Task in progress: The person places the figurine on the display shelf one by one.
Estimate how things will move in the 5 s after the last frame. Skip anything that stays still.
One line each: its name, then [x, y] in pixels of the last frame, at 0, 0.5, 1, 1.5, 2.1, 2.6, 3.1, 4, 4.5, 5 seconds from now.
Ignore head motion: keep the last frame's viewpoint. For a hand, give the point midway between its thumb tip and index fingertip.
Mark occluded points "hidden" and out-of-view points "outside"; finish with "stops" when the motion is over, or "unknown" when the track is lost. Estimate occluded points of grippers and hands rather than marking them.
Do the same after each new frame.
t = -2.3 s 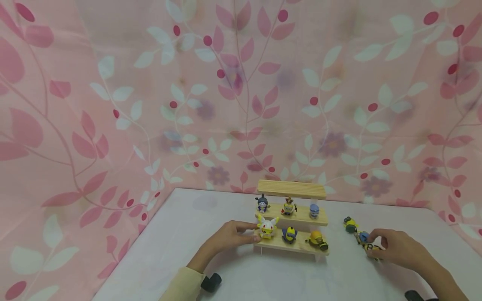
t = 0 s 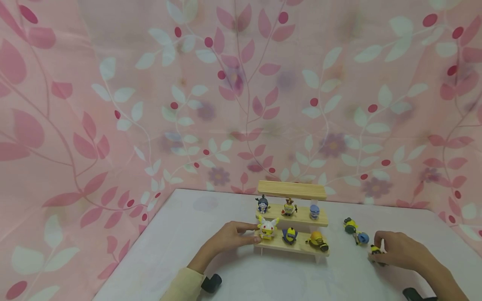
yellow minion figurine with black mask: [377, 254] [373, 246] [364, 232] [350, 216] [326, 196] [308, 185] [290, 179] [267, 176] [266, 180] [266, 181]
right hand: [372, 255] [370, 247] [362, 235] [349, 216] [326, 196] [307, 185] [289, 179] [264, 176] [263, 178] [264, 182]

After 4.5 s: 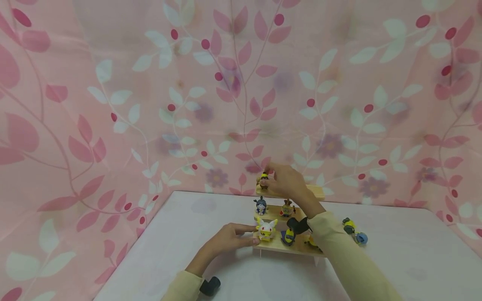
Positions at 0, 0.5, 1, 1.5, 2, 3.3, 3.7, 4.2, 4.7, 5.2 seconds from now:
right hand: [261, 179] [262, 183] [268, 183] [280, 185] [292, 189] [320, 201] [326, 206] [335, 209] [345, 218] [353, 225]

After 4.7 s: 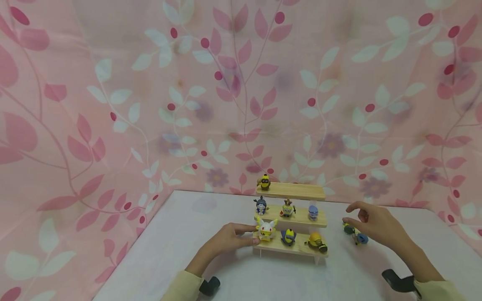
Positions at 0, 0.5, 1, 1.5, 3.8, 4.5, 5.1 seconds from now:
yellow minion figurine with blue base: [361, 238] [361, 238] [361, 238] [361, 240] [367, 240] [360, 221] [345, 201]
right hand: [346, 218] [354, 226] [358, 230] [357, 237] [365, 241] [358, 224] [341, 205]

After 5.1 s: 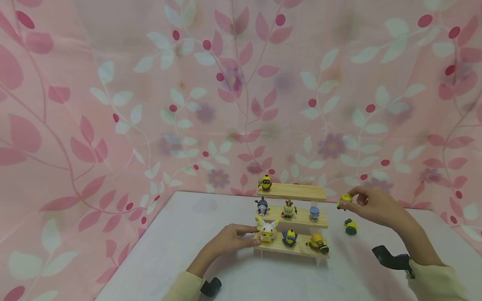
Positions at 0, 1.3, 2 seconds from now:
yellow minion figurine with blue base: [346, 201] [305, 182] [290, 183]
right hand: [342, 206] [302, 183] [288, 183]

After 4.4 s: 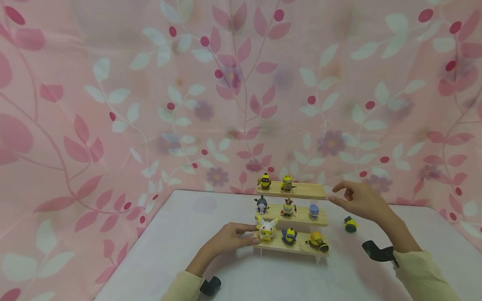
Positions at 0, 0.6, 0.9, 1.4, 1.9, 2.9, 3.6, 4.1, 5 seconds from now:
yellow minion figurine with dark green base: [350, 224] [350, 224] [350, 224] [350, 224] [350, 226] hidden [353, 208] [344, 195] [318, 179]
right hand: [330, 197] [338, 208] [343, 212] [347, 215] [352, 222] unknown

